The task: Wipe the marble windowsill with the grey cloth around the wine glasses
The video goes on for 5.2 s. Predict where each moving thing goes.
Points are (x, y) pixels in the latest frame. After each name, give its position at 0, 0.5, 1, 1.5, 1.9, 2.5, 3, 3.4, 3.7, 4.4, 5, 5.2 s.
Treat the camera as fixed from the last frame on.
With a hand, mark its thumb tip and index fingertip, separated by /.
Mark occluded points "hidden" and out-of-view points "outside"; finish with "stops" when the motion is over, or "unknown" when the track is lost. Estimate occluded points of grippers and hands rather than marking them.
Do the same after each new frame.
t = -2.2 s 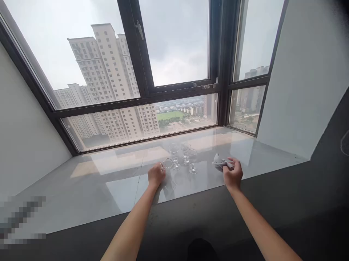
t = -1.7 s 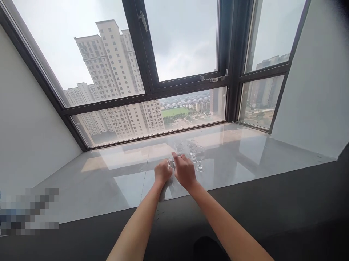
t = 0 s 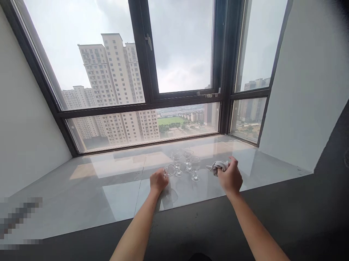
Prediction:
grey cloth: (219, 167) (221, 176) stops
clear wine glass: (169, 172) (168, 171) (168, 170) (168, 171) (169, 171) (166, 172) (175, 178) (173, 177) stops
left hand: (165, 173)/(165, 175) (165, 172)/(164, 174) (165, 172)/(164, 174) (165, 171)/(164, 169) (166, 170)/(164, 171) (169, 172)/(168, 173) (182, 179)/(179, 181) (180, 183)/(183, 175) (179, 183)/(182, 174) stops
right hand: (222, 167)/(230, 157) (226, 174)/(236, 165) (225, 175)/(237, 165) (225, 174)/(235, 165) (225, 174)/(233, 166) (225, 174)/(232, 166) (226, 174)/(232, 166) (225, 174)/(231, 167) (225, 174)/(231, 167) stops

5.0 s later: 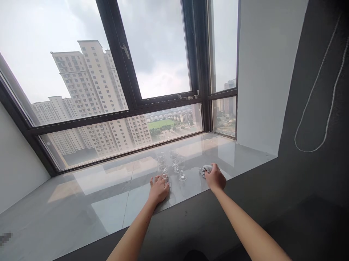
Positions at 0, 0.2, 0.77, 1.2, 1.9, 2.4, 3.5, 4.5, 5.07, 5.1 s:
clear wine glass: (160, 181) (160, 181) (160, 181) (160, 181) (158, 179) (136, 180) (106, 183) stops
clear wine glass: (164, 171) (164, 171) (164, 171) (164, 171) (161, 171) (138, 174) (108, 177) stops
left hand: (167, 183)/(168, 177) (167, 182)/(168, 176) (168, 182)/(168, 177) (168, 182)/(167, 177) (166, 183)/(165, 181) (143, 185)/(144, 182) (115, 187)/(112, 186) (113, 187)/(109, 188) (111, 187)/(109, 189) (111, 187)/(109, 189)

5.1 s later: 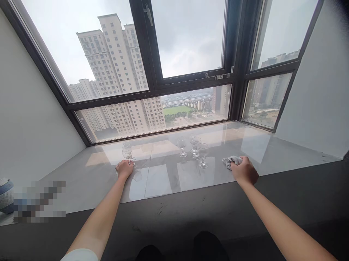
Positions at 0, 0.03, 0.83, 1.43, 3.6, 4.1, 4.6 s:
clear wine glass: (203, 157) (203, 157) (203, 157) (203, 157) (201, 153) (188, 161) (148, 169)
left hand: (133, 161)/(131, 163) (132, 161)/(131, 163) (132, 161)/(129, 162) (131, 162)/(130, 163) (205, 154)/(193, 146) (191, 164)/(189, 166) (151, 174)/(149, 177)

